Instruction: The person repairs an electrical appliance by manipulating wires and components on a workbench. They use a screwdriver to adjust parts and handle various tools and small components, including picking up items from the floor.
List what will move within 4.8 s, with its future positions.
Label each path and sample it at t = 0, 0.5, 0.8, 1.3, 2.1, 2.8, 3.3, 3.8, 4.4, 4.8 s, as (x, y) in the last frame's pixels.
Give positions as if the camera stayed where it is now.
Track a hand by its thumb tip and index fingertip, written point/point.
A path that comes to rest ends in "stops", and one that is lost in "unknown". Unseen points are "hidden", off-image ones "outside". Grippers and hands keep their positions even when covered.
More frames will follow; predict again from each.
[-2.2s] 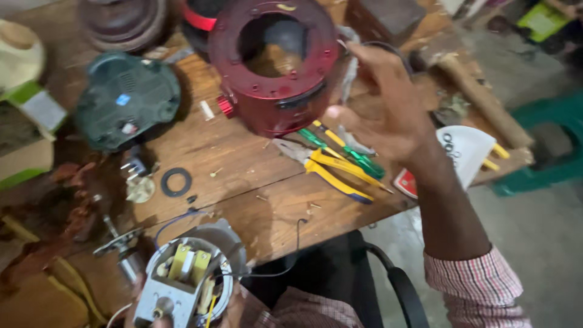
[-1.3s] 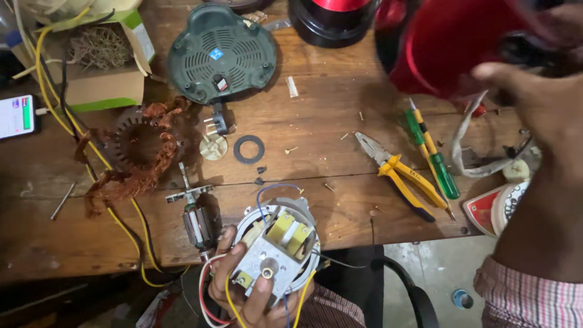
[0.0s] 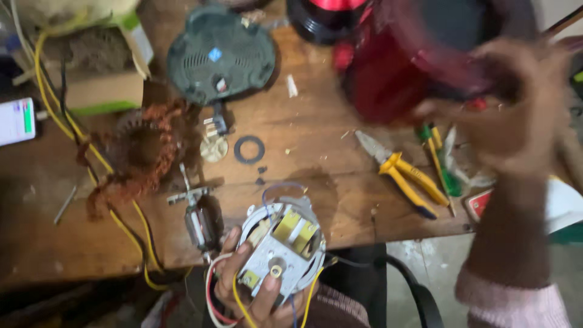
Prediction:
silver electric motor with wires: (282, 248) (266, 235) (273, 244) (286, 233) (282, 235) (274, 238) (283, 250) (254, 265) (156, 235) (150, 277)
red mixer housing: (428, 56) (332, 91) (430, 52) (438, 101) stops
black cover with red ring: (326, 16) (326, 16) (326, 16) (326, 16) outside (310, 17) stops
dark green vented base plate: (220, 55) (220, 55) (220, 55) (220, 55) (220, 55) (194, 37) (201, 29) (228, 56) stops
left hand: (310, 262)/(285, 278) (258, 246)/(227, 241) (260, 252)/(230, 245) (282, 254)/(276, 256) (280, 263)/(274, 263) (301, 267)/(265, 260) (304, 277)/(273, 286) (287, 287)/(222, 302) (209, 271)/(75, 327) outside
right hand: (421, 108)/(469, 55) (331, 169)/(358, 112) (400, 120)/(446, 70) (348, 34)/outside outside (228, 68)/(218, 38) (235, 72)/(232, 51) (336, 130)/(331, 122) (480, 239)/(491, 225) (399, 237)/(425, 219)

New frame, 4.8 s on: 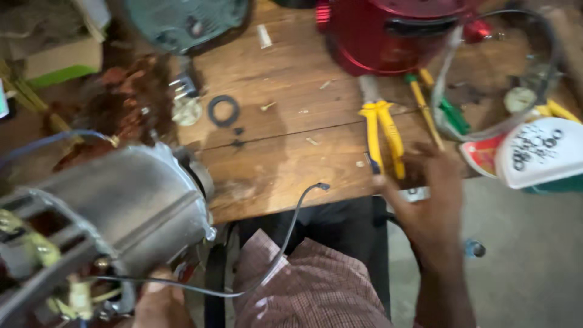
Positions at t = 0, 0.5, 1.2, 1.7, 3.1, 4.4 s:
silver electric motor with wires: (105, 228) (233, 211) (245, 199) (264, 199) (293, 184) (287, 182)
yellow and blue pliers: (379, 123) (400, 116) (378, 126) stops
left hand: (201, 278)/(85, 312) (260, 247)/(176, 220) (250, 230)/(214, 218) (282, 236)/(247, 216) (306, 216)/(319, 219) (307, 219)/(321, 225)
right hand: (380, 183)/(407, 161) (425, 163)/(442, 152) (421, 163)/(444, 147) (447, 124)/(460, 103) (469, 96)/(473, 78) (322, 168)/(330, 153)

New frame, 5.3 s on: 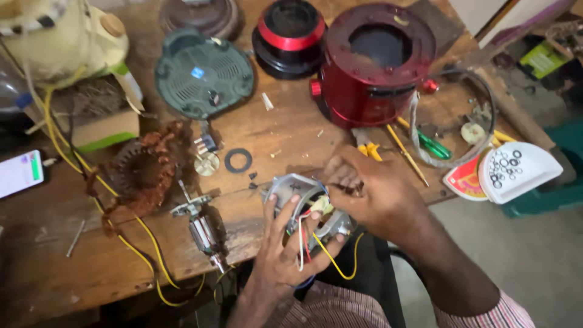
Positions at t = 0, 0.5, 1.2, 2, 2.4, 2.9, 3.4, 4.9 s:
silver electric motor with wires: (308, 208) (308, 205) (296, 193) (287, 190) (287, 180) (286, 180) (287, 181) (313, 193)
green-handled screwdriver with yellow shaft: (422, 138) (422, 138) (422, 138) (422, 138) (422, 138) (420, 140) (422, 140) (388, 240)
white semicircular tray of washers: (517, 170) (517, 170) (517, 170) (517, 170) (504, 171) hidden hidden hidden
left hand: (324, 242)/(344, 237) (324, 240)/(345, 234) (301, 228)/(316, 216) (299, 227)/(303, 219) (294, 213)/(305, 204) (293, 213)/(302, 205) (289, 211)/(296, 208) (315, 290)/(310, 268)
right hand: (328, 191)/(332, 176) (327, 188)/(329, 173) (430, 169)/(437, 160) (464, 152)/(461, 140) (434, 154)/(439, 141) (412, 146)/(409, 134) (427, 151)/(415, 132) (394, 265)/(394, 237)

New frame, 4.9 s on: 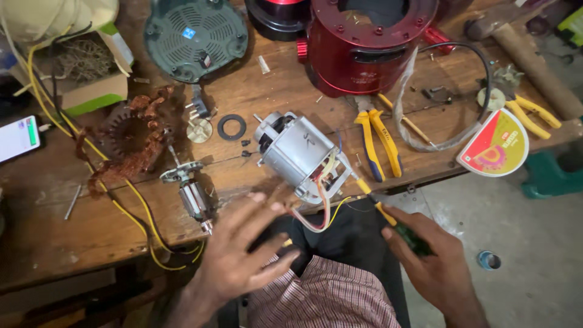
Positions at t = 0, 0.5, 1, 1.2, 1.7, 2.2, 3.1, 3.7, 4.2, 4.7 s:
silver electric motor with wires: (301, 157) (311, 136) (303, 142) stops
green-handled screwdriver with yellow shaft: (383, 210) (404, 196) (392, 192) (388, 192) (384, 187) (374, 198) (376, 203) (379, 199) (363, 209) (365, 205)
left hand: (299, 256)/(294, 233) (358, 176)/(345, 120) (354, 177)/(334, 132) (359, 177)/(335, 127) (359, 175)/(333, 126) (363, 182)/(333, 122) (353, 189)/(333, 127) (353, 188)/(332, 130) (346, 188)/(329, 133) (346, 189)/(332, 134)
right hand: (387, 235)/(389, 207) (393, 222)/(401, 199) (390, 233)/(397, 209) (387, 232)/(394, 206) (388, 233)/(391, 207) (383, 234)/(390, 215) (387, 237)/(380, 234) (396, 224)/(406, 208) (382, 234)/(387, 222) (391, 229)/(399, 212)

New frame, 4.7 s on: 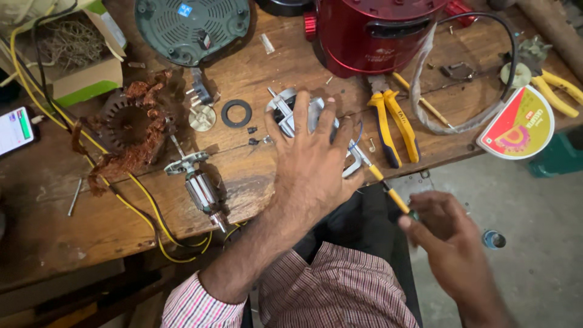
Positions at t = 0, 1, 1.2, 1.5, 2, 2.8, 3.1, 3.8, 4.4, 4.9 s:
left hand: (363, 177)/(348, 119) (364, 176)/(347, 119) (363, 178)/(347, 122) (359, 179)/(348, 122) (357, 177)/(346, 124) (357, 178)/(343, 125) (359, 184)/(354, 116) (363, 164)/(330, 113) (356, 166)/(329, 117) (356, 167)/(330, 115)
right hand: (411, 217)/(417, 199) (394, 235)/(389, 228) (409, 219)/(410, 206) (411, 215)/(406, 204) (416, 213)/(394, 203) (392, 225)/(391, 196) (403, 226)/(394, 196) (398, 242)/(404, 206) (405, 228)/(405, 198) (402, 238)/(411, 217)

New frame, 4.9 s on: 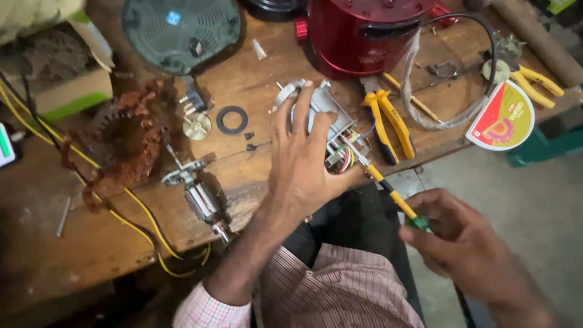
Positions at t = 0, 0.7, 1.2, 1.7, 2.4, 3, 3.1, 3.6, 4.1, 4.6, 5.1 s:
green-handled screwdriver with yellow shaft: (398, 200) (401, 193) (402, 192) (398, 198) (391, 200) (392, 192) (398, 185) (395, 198) (393, 198) (397, 194) (395, 199)
right hand: (406, 233)/(412, 211) (411, 225)/(411, 205) (422, 216)/(422, 199) (410, 219)/(407, 201) (410, 220)/(405, 208) (400, 218)/(402, 200) (417, 210)/(422, 188) (410, 216)/(407, 195) (406, 224)/(411, 207) (415, 225)/(422, 205) (413, 214)/(393, 202)

